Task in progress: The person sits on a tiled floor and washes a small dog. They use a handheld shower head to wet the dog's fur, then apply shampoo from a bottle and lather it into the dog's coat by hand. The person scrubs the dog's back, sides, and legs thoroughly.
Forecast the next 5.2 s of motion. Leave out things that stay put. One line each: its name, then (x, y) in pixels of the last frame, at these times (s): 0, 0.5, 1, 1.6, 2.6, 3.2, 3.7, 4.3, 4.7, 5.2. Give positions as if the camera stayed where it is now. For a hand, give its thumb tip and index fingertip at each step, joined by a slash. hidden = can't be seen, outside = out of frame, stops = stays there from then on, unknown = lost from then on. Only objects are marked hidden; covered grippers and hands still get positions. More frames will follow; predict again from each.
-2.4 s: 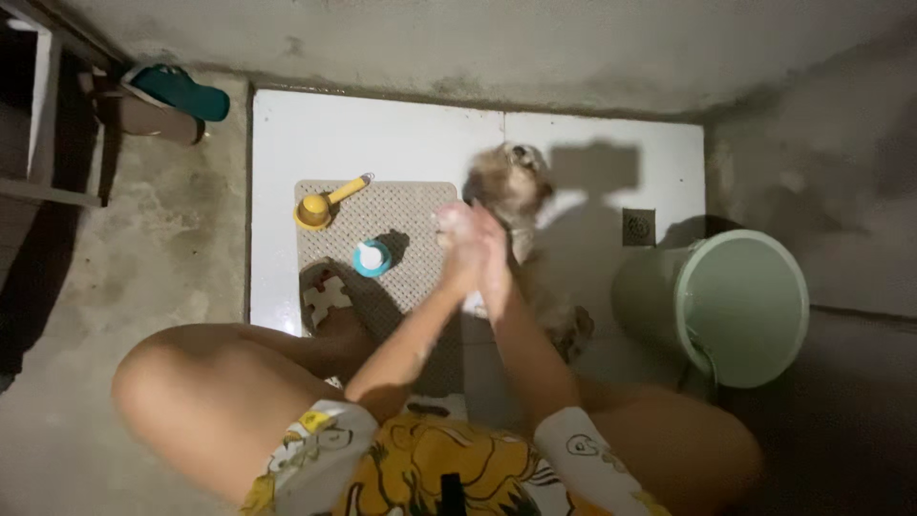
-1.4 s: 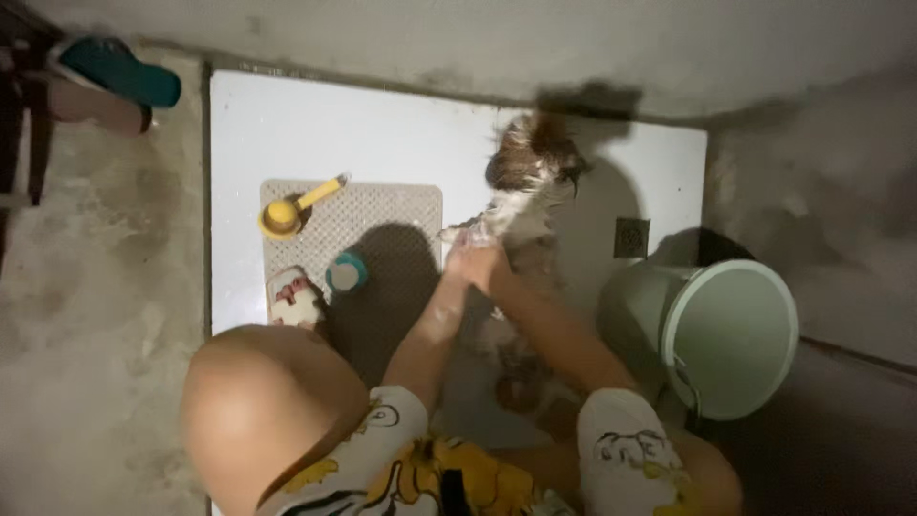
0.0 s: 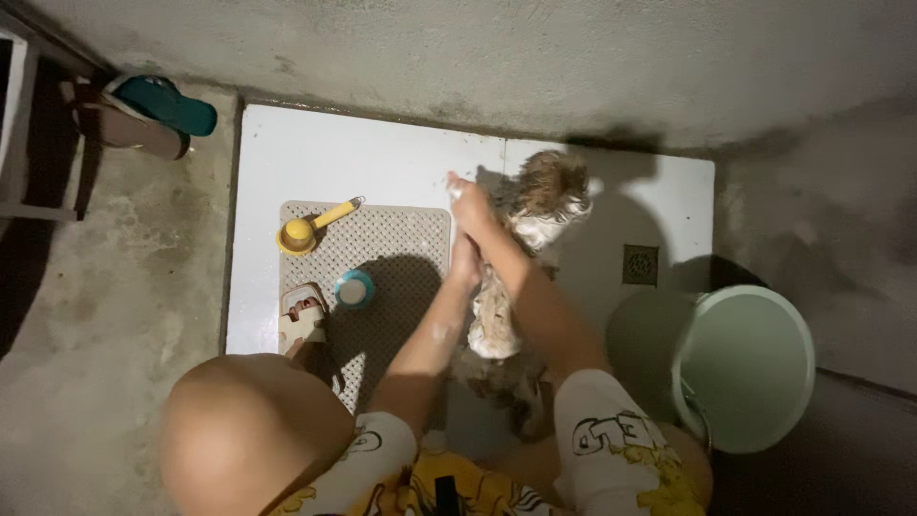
left hand: (464, 217)/(484, 213) (487, 217)/(486, 204) (446, 190)/(455, 188) (455, 198)/(470, 185) (454, 176)/(464, 168) (463, 202)/(467, 170) (468, 201)/(467, 189) (463, 193)/(463, 188) (487, 215)/(484, 207) (468, 199)/(489, 220)
right hand: (456, 189)/(453, 194) (468, 171)/(460, 179) (456, 239)/(448, 202) (465, 207)/(464, 198) (473, 215)/(458, 204) (467, 210)/(465, 210) (472, 198)/(472, 195) (471, 196)/(465, 196) (484, 186)/(480, 177) (472, 194)/(458, 196)

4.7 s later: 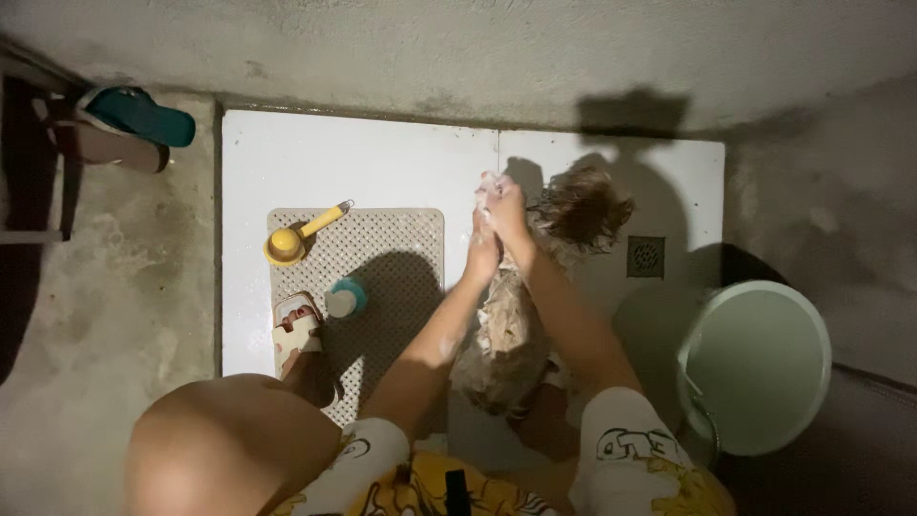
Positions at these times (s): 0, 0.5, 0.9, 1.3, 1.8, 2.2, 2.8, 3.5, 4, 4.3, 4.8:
small wet brown and white dog: (509, 294) (509, 296) (509, 298) (510, 295) (510, 292) (509, 295) (507, 297) (501, 301) (517, 303) (499, 296) (489, 296)
left hand: (487, 221)/(485, 211) (466, 207)/(490, 226) (467, 212)/(479, 222) (463, 216)/(471, 222) (455, 205)/(454, 205) (452, 210)/(450, 210) (467, 225)/(488, 224) (488, 232)/(484, 226) (480, 237)/(476, 228) (505, 260)/(506, 248) (480, 295)/(469, 292)
right hand: (483, 191)/(479, 181) (470, 205)/(455, 207) (473, 201)/(466, 203) (475, 198)/(472, 197) (467, 211)/(460, 211) (468, 211)/(463, 215) (471, 206)/(461, 202) (472, 189)/(469, 192) (546, 281)/(567, 254) (496, 309)/(520, 276) (495, 264)/(519, 250)

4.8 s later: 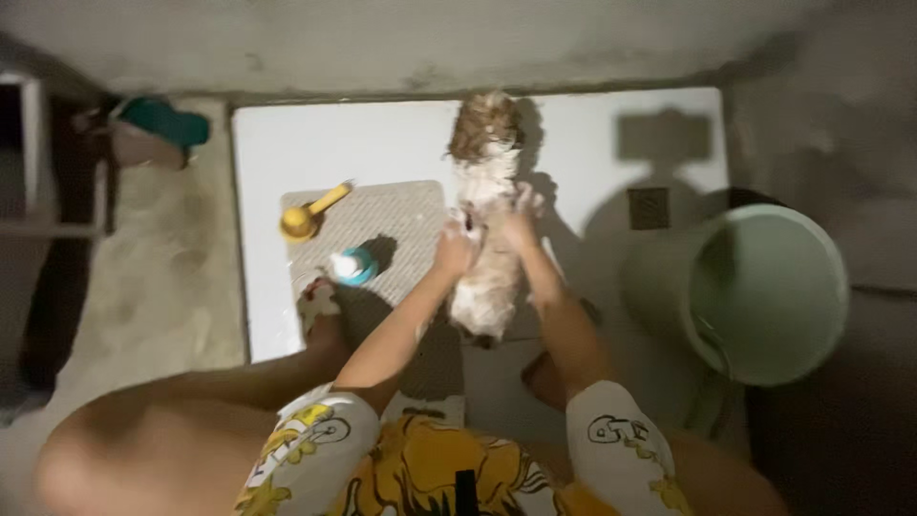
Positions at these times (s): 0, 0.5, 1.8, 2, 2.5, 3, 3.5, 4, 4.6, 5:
small wet brown and white dog: (490, 226) (486, 224) (480, 214) (480, 214) (474, 221) (517, 201) (491, 221) (492, 199) (478, 219) (485, 216)
left hand: (480, 225)/(471, 227) (355, 231)/(350, 239) (551, 227)/(543, 201) (527, 216)/(511, 204) (543, 186)/(530, 176) (561, 74)/(566, 105) (513, 75)/(549, 122) (538, 87)/(542, 98) (496, 161)/(487, 169) (521, 127)/(512, 147)
right hand: (499, 202)/(523, 185) (499, 207)/(512, 199) (553, 180)/(544, 179) (545, 179)/(535, 181) (532, 182)/(525, 181) (580, 100)/(600, 84) (492, 146)/(508, 113) (538, 114)/(525, 103) (523, 108)/(524, 100) (533, 128)/(513, 117)

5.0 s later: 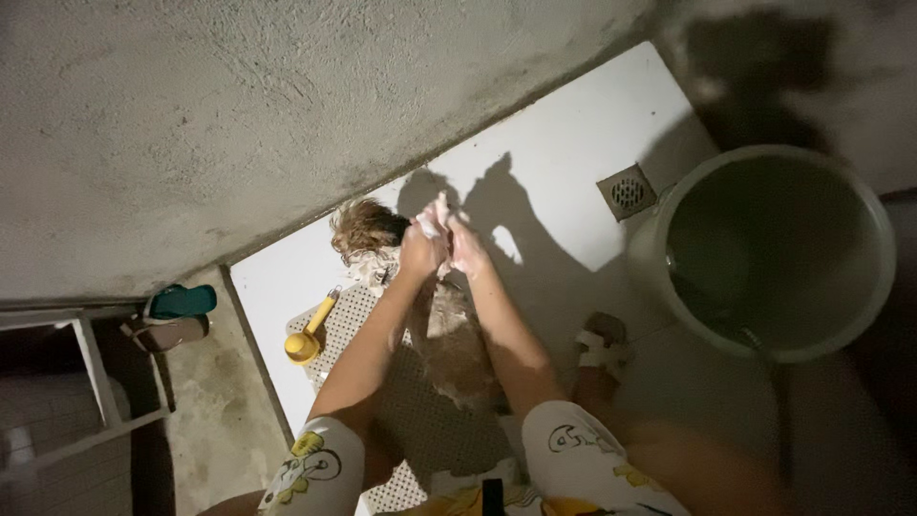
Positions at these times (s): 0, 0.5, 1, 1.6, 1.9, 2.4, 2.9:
left hand: (437, 216)/(442, 232) (449, 225)/(445, 205) (421, 204)/(427, 189) (431, 219)/(437, 204) (444, 245)/(433, 229) (433, 217)/(430, 215) (427, 214)/(427, 207)
right hand: (449, 210)/(431, 207) (436, 215)/(435, 222) (432, 204)/(428, 202) (430, 219)/(433, 204) (437, 207)/(434, 209) (437, 205)/(440, 215) (426, 224)/(424, 211)

